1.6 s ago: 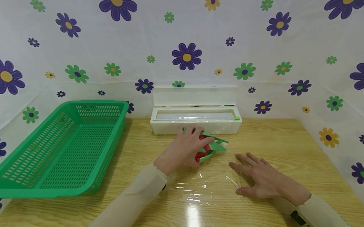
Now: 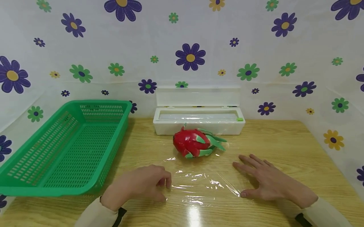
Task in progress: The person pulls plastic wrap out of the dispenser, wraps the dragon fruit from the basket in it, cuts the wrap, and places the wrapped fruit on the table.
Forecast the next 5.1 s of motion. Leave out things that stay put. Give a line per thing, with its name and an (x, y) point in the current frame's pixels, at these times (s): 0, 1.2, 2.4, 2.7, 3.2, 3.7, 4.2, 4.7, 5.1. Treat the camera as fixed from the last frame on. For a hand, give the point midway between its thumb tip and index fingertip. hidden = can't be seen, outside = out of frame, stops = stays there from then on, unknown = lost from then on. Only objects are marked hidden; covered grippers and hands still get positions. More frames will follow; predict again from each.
clear plastic wrap sheet: (201, 170) (202, 166) (203, 161) (205, 158) (204, 149) (204, 145) (204, 142) (205, 140) (204, 139)
left hand: (162, 189) (156, 180) (160, 161) (159, 156) (155, 144) (159, 140) (167, 131) (170, 125) (172, 120)
right hand: (226, 174) (231, 177) (235, 193) (241, 179) (242, 160) (241, 151) (241, 149) (242, 143) (241, 138)

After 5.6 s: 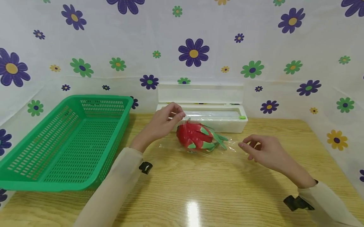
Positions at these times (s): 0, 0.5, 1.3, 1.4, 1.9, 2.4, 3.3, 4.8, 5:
left hand: (178, 115) (178, 114) (178, 113) (179, 114) (180, 117) (179, 118) (197, 131) (193, 126) (192, 130)
right hand: (231, 143) (233, 140) (226, 137) (226, 137) (226, 143) (229, 142) (230, 132) (208, 120) (208, 122)

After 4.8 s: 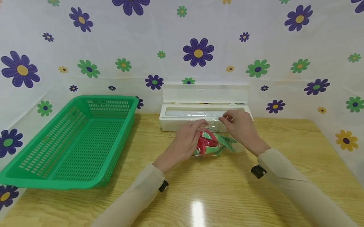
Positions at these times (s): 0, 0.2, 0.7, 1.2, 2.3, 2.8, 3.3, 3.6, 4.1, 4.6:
clear plastic wrap sheet: (209, 137) (208, 139) (206, 141) (206, 141) (208, 140) (216, 142) stops
left hand: (197, 126) (197, 129) (198, 143) (198, 148) (197, 136) (195, 128) (212, 120) (226, 116) (240, 115) (238, 117)
right hand: (213, 120) (213, 122) (207, 129) (213, 133) (215, 130) (234, 117) stops

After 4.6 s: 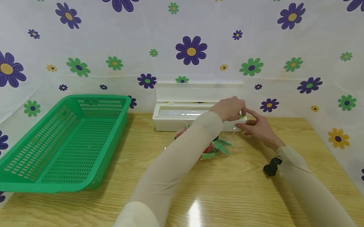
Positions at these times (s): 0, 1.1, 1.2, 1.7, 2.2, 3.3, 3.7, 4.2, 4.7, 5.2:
small green slide cutter: (242, 118) hidden hidden (228, 116) (225, 116) (223, 117) (219, 117) stops
left hand: (232, 116) (223, 116) (221, 116) (217, 115) (217, 116) (215, 117) (210, 116) stops
right hand: (231, 116) (230, 116) (230, 115) (229, 116) (230, 116) (230, 116) (231, 117) (225, 116) (224, 120) (224, 120)

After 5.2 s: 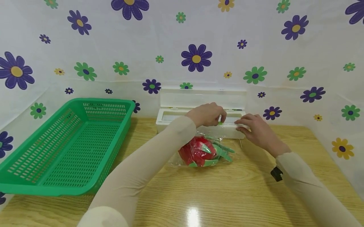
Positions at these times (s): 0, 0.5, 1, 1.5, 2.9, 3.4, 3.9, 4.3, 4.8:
small green slide cutter: (220, 123) (218, 123) (216, 123) (215, 123) (213, 122) (213, 122) (211, 123) stops
left hand: (212, 122) (210, 123) (208, 122) (207, 123) (206, 123) (206, 123) (204, 123) stops

